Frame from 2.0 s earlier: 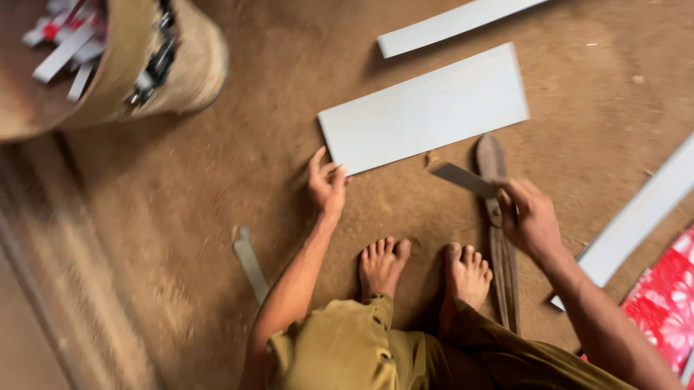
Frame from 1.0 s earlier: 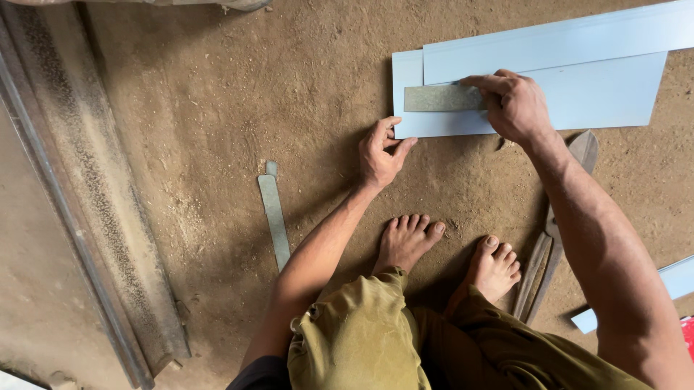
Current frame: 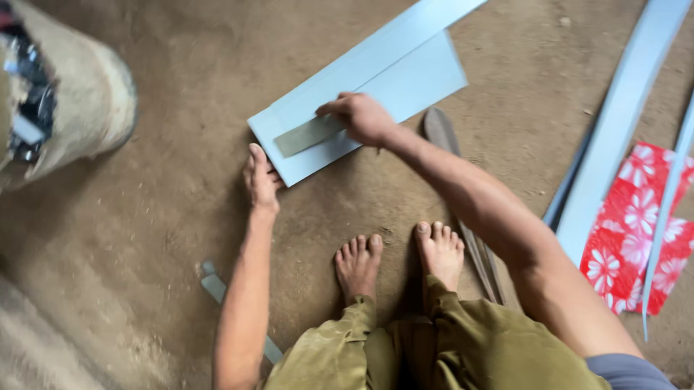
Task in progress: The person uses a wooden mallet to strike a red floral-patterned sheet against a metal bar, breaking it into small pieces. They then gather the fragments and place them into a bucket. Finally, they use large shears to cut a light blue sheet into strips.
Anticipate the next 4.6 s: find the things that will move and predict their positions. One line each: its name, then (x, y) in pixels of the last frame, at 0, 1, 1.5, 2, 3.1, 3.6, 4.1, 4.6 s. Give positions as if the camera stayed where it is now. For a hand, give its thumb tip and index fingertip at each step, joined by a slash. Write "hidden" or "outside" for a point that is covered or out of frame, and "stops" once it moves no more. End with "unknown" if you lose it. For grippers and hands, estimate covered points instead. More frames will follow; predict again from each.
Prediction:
wide light blue sheet: (363, 110) (299, 26) (331, 4) outside (286, 69) stops
light blue strip with slanted end: (380, 54) outside outside outside outside (233, 37) (270, 16) outside
short grey metal template: (310, 134) (271, 75) (300, 53) (249, 40) hidden (262, 78) stops
long grey metal template: (220, 292) (220, 292) (220, 292) (220, 292) (220, 292) (220, 292) (220, 292) (248, 313)
large metal shears: (461, 206) (461, 206) (461, 206) (461, 206) (461, 206) (461, 206) (461, 206) (399, 201)
stack of light blue strips: (613, 125) (613, 125) (593, 142) (569, 139) (537, 103) (497, 111) stops
left hand: (260, 143)/(272, 141) (240, 75)/(229, 62) (279, 44)/(258, 31) (229, 37)/(209, 40) (307, 22)/outside (241, 41)/(203, 9) (230, 309)/(211, 313) (249, 300)/(234, 302)
right hand: (341, 119)/(313, 113) (531, 211)/(588, 197) (524, 210)/(571, 203) (511, 190)/(550, 174) (499, 137)/(543, 117) (494, 168)/(532, 145) (436, 221)/(445, 208) (465, 270)/(471, 253)

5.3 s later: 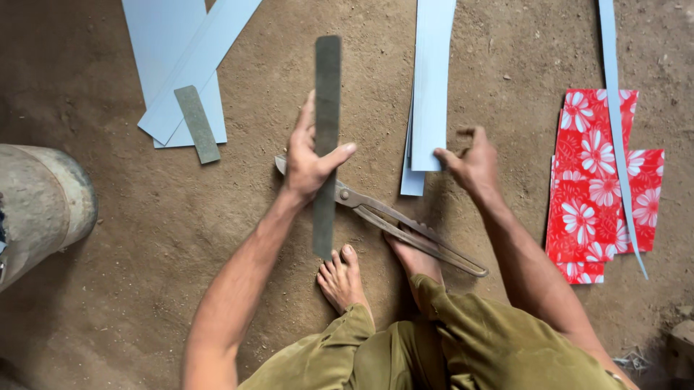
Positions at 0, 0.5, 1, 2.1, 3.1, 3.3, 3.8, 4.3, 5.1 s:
long grey metal template: (326, 146) (390, 149) (376, 149) (312, 205) (318, 207) (319, 208) (294, 205) (394, 60) (335, 203)
long light blue strip: (434, 76) (419, 92) (403, 79) (365, 121) (365, 131) (368, 128) (362, 129) (356, 135) (368, 117)
left hand: (352, 149)/(314, 88) (413, 139)/(385, 89) (396, 141)/(366, 93) (296, 247)/(295, 200) (275, 277)/(266, 276) (281, 278)/(269, 272) (250, 291)/(267, 281) (230, 275)/(257, 255) (334, 214)/(322, 176)
right hand: (436, 153)/(459, 136) (407, 218)/(404, 207) (361, 244)/(375, 198) (370, 183)/(368, 161) (358, 167)/(352, 148) (362, 160)/(352, 147) (367, 145)/(360, 133) (372, 122)/(377, 129) (373, 202)/(373, 172)

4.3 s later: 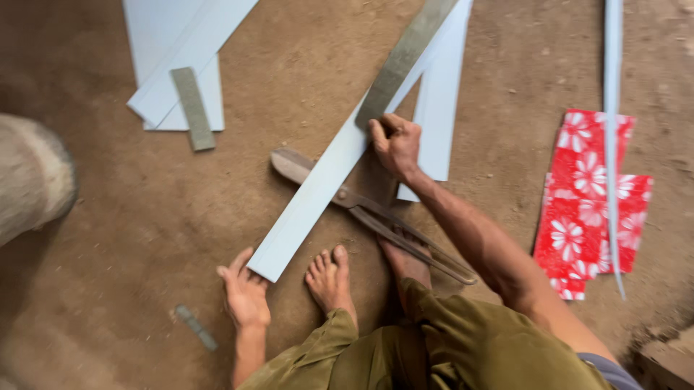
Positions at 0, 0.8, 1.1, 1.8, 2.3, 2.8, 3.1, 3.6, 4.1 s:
long grey metal template: (404, 60) (334, 200) (363, 154) (397, 153) (295, 151) (243, 200) (265, 220) (264, 221) (230, 211)
large metal shears: (354, 203) (354, 203) (354, 203) (354, 203) (359, 200) (389, 219) (381, 209) (376, 213) (363, 214)
long light blue strip: (358, 132) (372, 115) (390, 109) (426, 137) (340, 126) (302, 140) (326, 158) (324, 160) (352, 128)
left hand: (219, 265)/(248, 246) (332, 212)/(323, 172) (367, 165)/(360, 128) (415, 161)/(387, 114) (292, 178)/(292, 126) (240, 224)/(243, 181) (260, 244)/(261, 202) (263, 247)/(263, 201) (248, 228)/(213, 203)
right hand: (376, 121)/(381, 128) (372, 201)/(374, 172) (367, 251)/(375, 202) (384, 245)/(388, 222) (444, 270)/(453, 247) (396, 238)/(412, 242) (389, 238)/(408, 244) (395, 238)/(410, 241) (413, 246)/(414, 227)

